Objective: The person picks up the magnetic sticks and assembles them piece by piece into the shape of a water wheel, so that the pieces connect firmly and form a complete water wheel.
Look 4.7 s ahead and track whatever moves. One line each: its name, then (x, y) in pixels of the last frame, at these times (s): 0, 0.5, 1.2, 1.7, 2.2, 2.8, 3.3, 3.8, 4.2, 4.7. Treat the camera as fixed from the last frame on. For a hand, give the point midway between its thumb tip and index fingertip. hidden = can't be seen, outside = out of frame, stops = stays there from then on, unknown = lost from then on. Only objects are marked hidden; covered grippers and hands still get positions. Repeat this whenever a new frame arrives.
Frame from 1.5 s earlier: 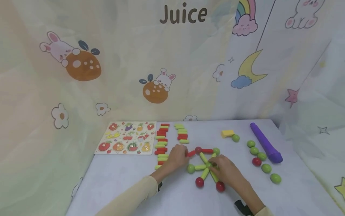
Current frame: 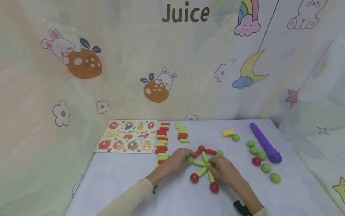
red magnetic stick: (196, 154) (200, 150) (201, 150) (202, 150) (202, 150) (212, 151) (215, 149) stops
green magnetic stick: (184, 140) (186, 141) (185, 147) (190, 158) (192, 160) (197, 153) (200, 149) stops
red magnetic stick: (183, 137) (183, 137) (183, 137) (183, 137) (183, 137) (183, 137) (183, 137) (183, 137) (184, 138) (185, 150)
left hand: (195, 160) (189, 146) (185, 151) (191, 163) (196, 169) stops

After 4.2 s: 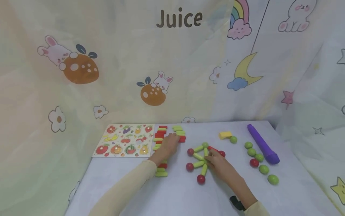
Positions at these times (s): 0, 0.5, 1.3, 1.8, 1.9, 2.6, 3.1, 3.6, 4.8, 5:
red magnetic stick: (212, 149) (213, 150) (214, 150) (221, 179) (220, 180) (220, 181) (219, 181) (219, 182) (205, 181) (200, 178)
green magnetic stick: (198, 148) (199, 148) (199, 148) (212, 151) (213, 151) (214, 152) (214, 152) (213, 152) hidden hidden
red magnetic stick: (182, 140) (182, 152) (191, 159) (196, 153) (198, 152) (199, 152) (199, 152) (199, 152) (211, 151) (213, 152)
red magnetic stick: (182, 137) (182, 137) (182, 137) (182, 137) (182, 137) (183, 140) (186, 154) (191, 163) (196, 153) (199, 151)
left hand: (180, 145) (183, 155) (193, 164) (191, 160) (190, 157) (182, 144) (186, 158) (192, 167) (192, 158) (190, 149)

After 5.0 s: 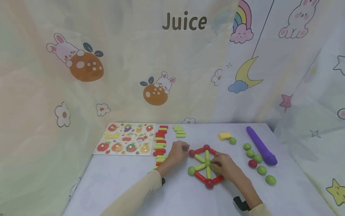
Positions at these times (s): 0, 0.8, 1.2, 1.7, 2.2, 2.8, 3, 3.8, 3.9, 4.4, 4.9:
magnetic stick and ball wheel: (208, 164) (208, 163) (208, 163) (208, 163) (208, 162) (208, 162) (208, 163) (195, 164) stops
red magnetic stick: (200, 177) (200, 177) (200, 177) (200, 176) (199, 176) (199, 176) (200, 176) (189, 179) stops
red magnetic stick: (213, 152) (215, 153) (215, 152) (216, 152) (215, 152) (215, 152) (215, 152) (200, 151) stops
red magnetic stick: (199, 151) (200, 150) (200, 151) (200, 150) (200, 150) (200, 150) (200, 150) (185, 152) stops
green magnetic stick: (181, 136) (184, 138) (187, 156) (190, 159) (192, 159) (192, 159) (193, 159) (179, 163) stops
left hand: (190, 148) (183, 139) (187, 157) (191, 162) (195, 167) (196, 169) (196, 171) (184, 176) (183, 176) (181, 174) (167, 169)
right hand: (213, 166) (222, 164) (220, 167) (218, 169) (217, 170) (217, 169) (220, 169) (210, 171) (210, 172) (210, 171) (211, 168)

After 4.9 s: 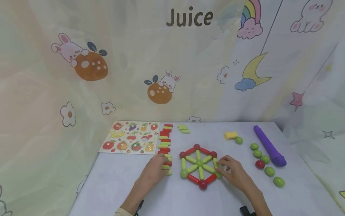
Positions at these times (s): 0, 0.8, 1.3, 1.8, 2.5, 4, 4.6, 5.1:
green magnetic stick: (168, 173) (170, 175) (198, 156) (202, 160) stops
red magnetic ball: (260, 164) (260, 164) (260, 164) (260, 164) (260, 164) (202, 155) stops
left hand: (171, 169) (171, 175) (201, 161) (204, 161) (203, 162) (187, 137) (186, 131) (185, 137)
right hand: (217, 169) (219, 168) (223, 170) (230, 168) (256, 163) (204, 156) stops

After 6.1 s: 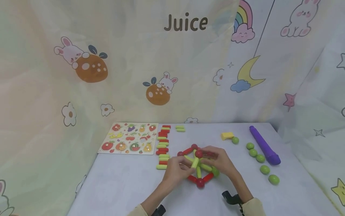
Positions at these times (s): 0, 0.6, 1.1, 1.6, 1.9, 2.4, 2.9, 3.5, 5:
green magnetic stick: (181, 130) (181, 130) (181, 130) (181, 130) (181, 130) (182, 129) (183, 135) (193, 173) (203, 178)
left hand: (195, 168) (204, 168) (196, 165) (179, 129) (179, 130) (179, 131) (181, 138) (191, 173) (205, 178)
right hand: (201, 157) (201, 156) (201, 156) (212, 158) (218, 159) (220, 160) (221, 162) (220, 164) (219, 166)

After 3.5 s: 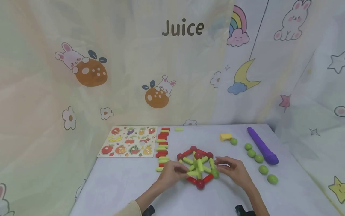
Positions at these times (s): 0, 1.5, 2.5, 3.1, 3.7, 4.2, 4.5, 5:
magnetic stick and ball wheel: (197, 167) (197, 167) (197, 166) (200, 158) stops
red magnetic stick: (192, 180) hidden (192, 180) (193, 170) stops
green magnetic stick: (212, 164) (212, 164) (212, 164) (214, 158) (214, 154) stops
red magnetic stick: (202, 152) (202, 152) (202, 152) (206, 147) stops
red magnetic stick: (187, 153) (187, 153) (187, 153) (191, 146) stops
green magnetic stick: (181, 165) (181, 165) (181, 161) (184, 153) stops
red magnetic ball: (198, 155) (198, 155) (198, 155) (201, 148) (200, 146) stops
green magnetic stick: (201, 166) (201, 166) (202, 166) (202, 158) (203, 155) stops
green magnetic stick: (192, 173) (202, 178) (202, 180) (202, 170) stops
green magnetic ball: (272, 179) (272, 179) (273, 179) (248, 163) (207, 163) stops
left hand: (191, 174) (204, 179) (189, 177) (193, 168) (193, 164) (192, 164) (192, 165) (189, 157)
right hand: (219, 164) (218, 166) (275, 177) (250, 166) (208, 165) stops

